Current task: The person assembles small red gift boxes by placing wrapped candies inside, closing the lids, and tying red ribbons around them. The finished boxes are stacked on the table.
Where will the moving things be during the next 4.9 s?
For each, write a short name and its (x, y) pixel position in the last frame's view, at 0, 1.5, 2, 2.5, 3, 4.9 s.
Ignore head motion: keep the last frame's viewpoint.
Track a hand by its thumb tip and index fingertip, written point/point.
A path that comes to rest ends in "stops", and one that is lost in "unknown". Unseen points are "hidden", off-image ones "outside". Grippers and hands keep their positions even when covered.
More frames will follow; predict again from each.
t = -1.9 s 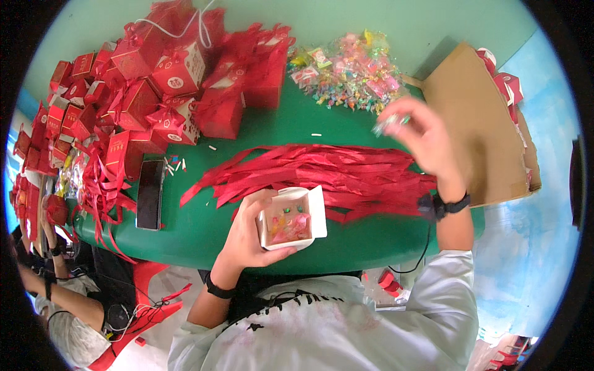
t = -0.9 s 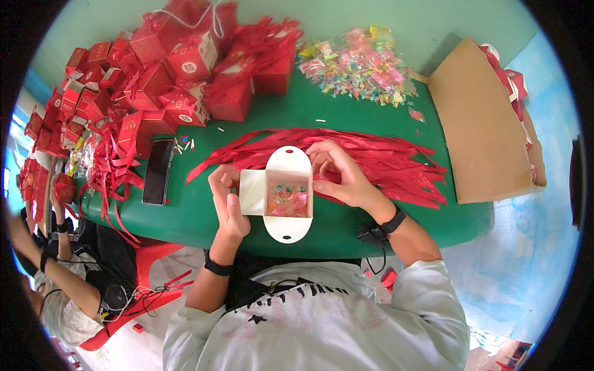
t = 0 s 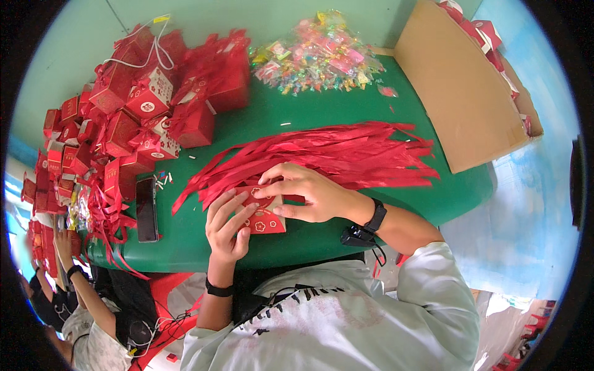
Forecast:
red satin ribbon: hidden (333, 140) (339, 118) (313, 156) (274, 201) (263, 205)
left hand: (252, 224)/(253, 206) (271, 240)/(250, 205) (278, 233)/(255, 207) (260, 238)/(256, 211) (271, 197)/(279, 193) (221, 228)/(217, 235)
right hand: (275, 209)/(259, 193) (343, 139)/(328, 145) (354, 116)/(340, 129) (306, 173)/(293, 191) (304, 235)/(312, 249) unknown

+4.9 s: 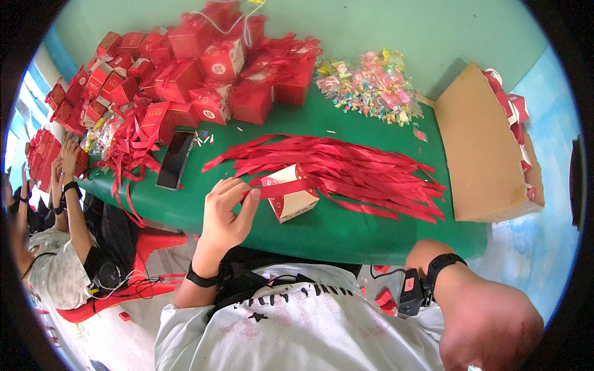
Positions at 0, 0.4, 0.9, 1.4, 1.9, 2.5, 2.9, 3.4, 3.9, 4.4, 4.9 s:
red satin ribbon: (302, 185) (311, 185) (324, 177) (316, 176) (310, 177) (310, 175) (305, 181) (307, 188) (292, 194) (289, 193) (287, 191)
left hand: (257, 192)/(250, 198) (299, 192)/(293, 190) (300, 199)/(282, 161) (288, 193)/(288, 173) (287, 186)/(289, 174) (284, 177)/(283, 171) (280, 181)/(279, 176) (287, 186)/(286, 182) (271, 194)/(270, 169) (279, 198)/(283, 177) (276, 188)/(283, 177)

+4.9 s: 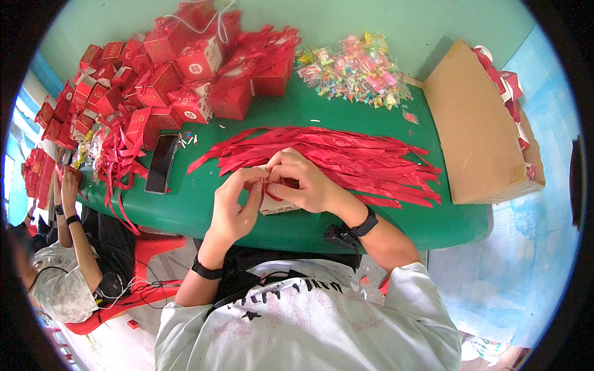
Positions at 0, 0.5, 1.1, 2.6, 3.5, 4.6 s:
red satin ribbon: (270, 186) (256, 182) (244, 184) (269, 180) (270, 184) (262, 181)
left hand: (258, 184)/(264, 172) (246, 187)/(247, 165) (198, 195)/(198, 174) (259, 183)/(259, 177) (260, 180)/(253, 183) (240, 176)/(231, 183)
right hand: (271, 193)/(272, 186) (272, 190)/(273, 184) (285, 169)/(277, 175) (286, 174)/(286, 166) (278, 187)/(287, 183) (272, 184)/(283, 178)

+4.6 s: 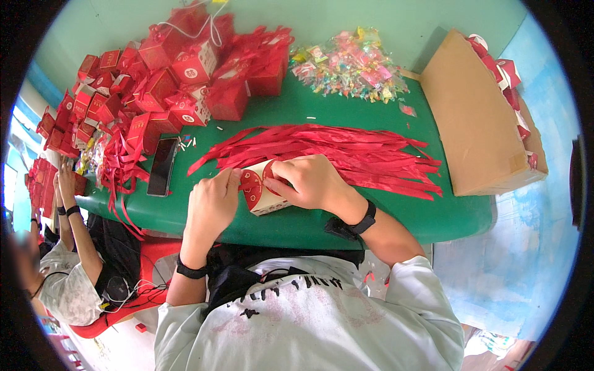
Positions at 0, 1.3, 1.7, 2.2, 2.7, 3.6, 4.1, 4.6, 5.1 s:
red satin ribbon: (260, 179) (271, 160) (266, 168) (266, 168) (265, 172) (253, 171) (258, 171) stops
left hand: (238, 175)/(229, 182) (257, 180)/(259, 171) (252, 172)/(253, 162) (254, 176)/(254, 169) (256, 175)/(255, 172) (239, 182)/(237, 175) (245, 180)/(243, 169) (239, 180)/(238, 179) (245, 183)/(245, 176)
right hand: (269, 182)/(280, 176) (282, 162)/(285, 157) (267, 171)/(274, 162) (267, 178)/(269, 167) (269, 181)/(272, 172) (282, 168)/(286, 163) (287, 161)/(291, 155) (289, 167)/(294, 160) (288, 165)/(292, 161)

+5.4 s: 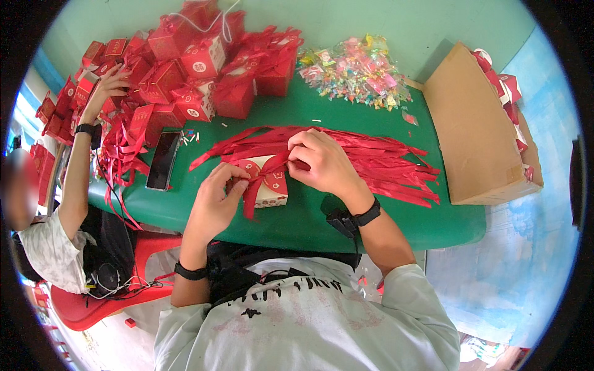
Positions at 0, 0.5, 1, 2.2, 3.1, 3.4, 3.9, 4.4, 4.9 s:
red and cream gift box: (265, 182) (261, 178) (260, 179) (265, 175) (269, 172) (269, 172) (269, 172) (273, 140) (264, 101)
red satin ribbon: (261, 173) (258, 170) (256, 171) (263, 165) (269, 164) (267, 164) (268, 161) (273, 120) (265, 85)
left hand: (244, 183)/(245, 177) (240, 172)/(239, 160) (229, 181)/(234, 168) (238, 175)/(237, 170) (249, 170)/(247, 167) (245, 170)/(241, 171) (252, 184)/(240, 138) (258, 155)/(270, 103) (251, 103)/(256, 70)
right hand: (293, 165)/(297, 160) (294, 164)/(298, 160) (292, 167)/(298, 162) (296, 143)/(296, 135) (282, 157)/(289, 155) (285, 154)/(292, 152) (324, 126)/(305, 135) (335, 117)/(316, 126) (337, 115)/(320, 126)

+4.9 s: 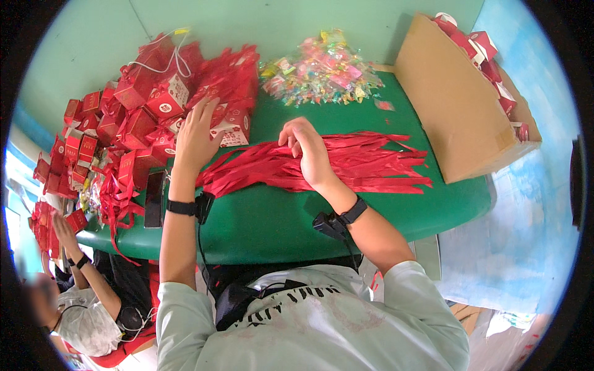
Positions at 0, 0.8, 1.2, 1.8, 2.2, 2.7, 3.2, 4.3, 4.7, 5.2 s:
red and cream gift box: hidden hidden hidden hidden hidden hidden hidden (306, 79) (268, 126) (271, 137)
left hand: (219, 131)/(214, 99) (244, 210)/(243, 202) (243, 211)/(241, 204) (244, 212)/(241, 204) (244, 211)/(241, 204) (242, 210)/(239, 204) (247, 209)/(244, 202) (240, 217)/(237, 202) (271, 154)/(243, 91) (280, 163)/(261, 120)
right hand: (296, 125)/(283, 139) (256, 177)/(260, 176) (256, 180)/(263, 182) (258, 178)/(258, 173) (364, 57)/(368, 55) (510, 103)/(508, 107) (515, 120)/(517, 125) (343, 77)/(335, 44) (275, 113)/(258, 90) (340, 87)/(340, 86)

